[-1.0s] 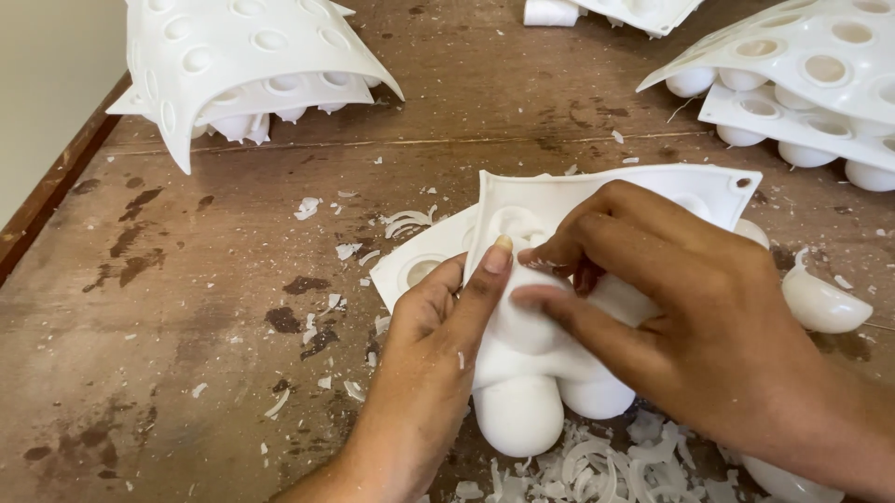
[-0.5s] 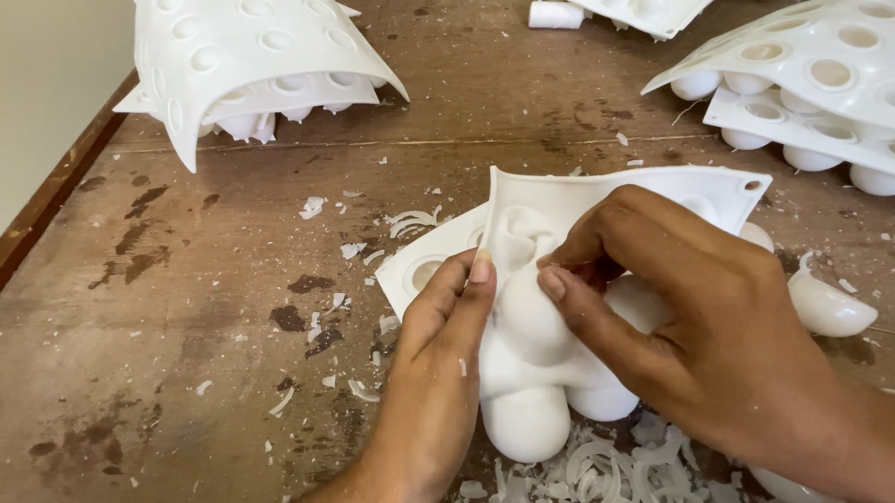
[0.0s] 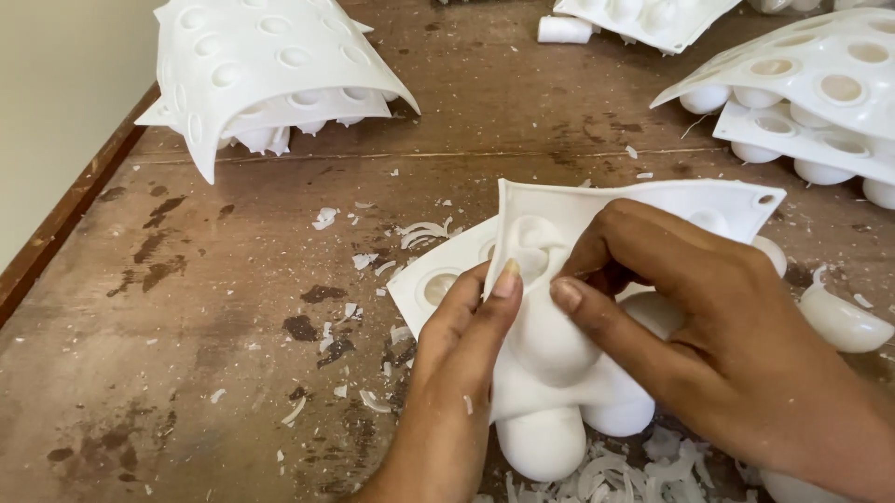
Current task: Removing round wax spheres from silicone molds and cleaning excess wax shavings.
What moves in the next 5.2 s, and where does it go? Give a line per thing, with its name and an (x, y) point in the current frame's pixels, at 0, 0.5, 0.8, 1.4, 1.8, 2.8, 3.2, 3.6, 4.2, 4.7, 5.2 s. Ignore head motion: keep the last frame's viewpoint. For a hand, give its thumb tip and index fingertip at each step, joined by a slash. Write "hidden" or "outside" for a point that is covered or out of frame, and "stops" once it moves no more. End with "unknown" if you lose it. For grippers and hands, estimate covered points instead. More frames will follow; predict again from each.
white silicone sphere mold: (598, 305) (594, 304) (606, 305) (610, 304) (608, 300) (587, 293) (593, 292) (576, 286) (587, 292) (598, 299) (603, 287)
left hand: (504, 278)/(517, 265) (545, 293)/(569, 281) (533, 297)/(569, 284) (525, 296)/(557, 272) (520, 288)/(553, 274) (485, 256)/(529, 271) (463, 260)/(504, 279) (458, 245)/(507, 255) (571, 343)/(531, 252) (579, 338)/(546, 261) (598, 365)/(554, 231)
right hand: (564, 312)/(583, 290) (597, 340)/(553, 271) (601, 340)/(553, 276) (605, 364)/(583, 323) (626, 342)/(621, 318) (619, 369)/(616, 311) (577, 408)/(544, 307) (639, 378)/(612, 298) (613, 332)/(616, 254) (640, 349)/(601, 276) (622, 300)/(642, 274)

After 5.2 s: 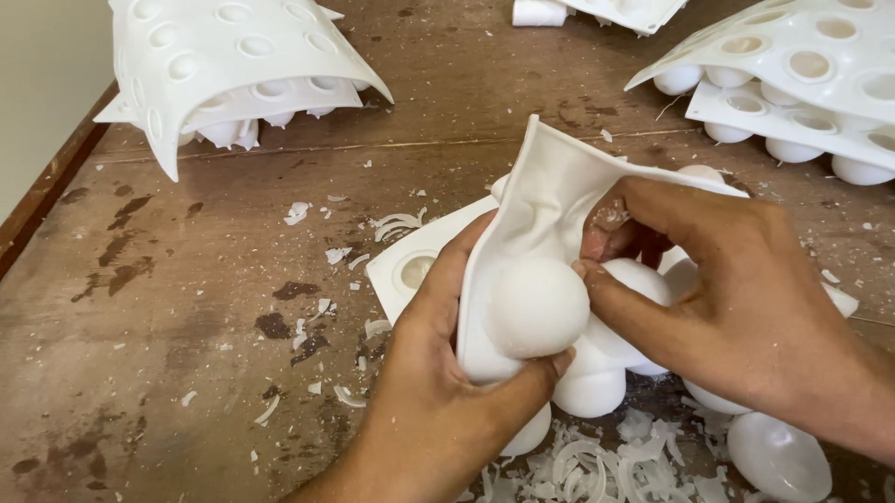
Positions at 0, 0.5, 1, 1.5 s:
white silicone sphere mold: (573, 272) (554, 278) (539, 263) (522, 263)
left hand: (566, 349)/(522, 219) (529, 320)/(504, 246) (500, 293)/(479, 244) (479, 284)/(461, 236)
right hand: (594, 285)/(614, 259) (668, 293)/(594, 232) (585, 396)/(592, 252) (631, 285)/(607, 212)

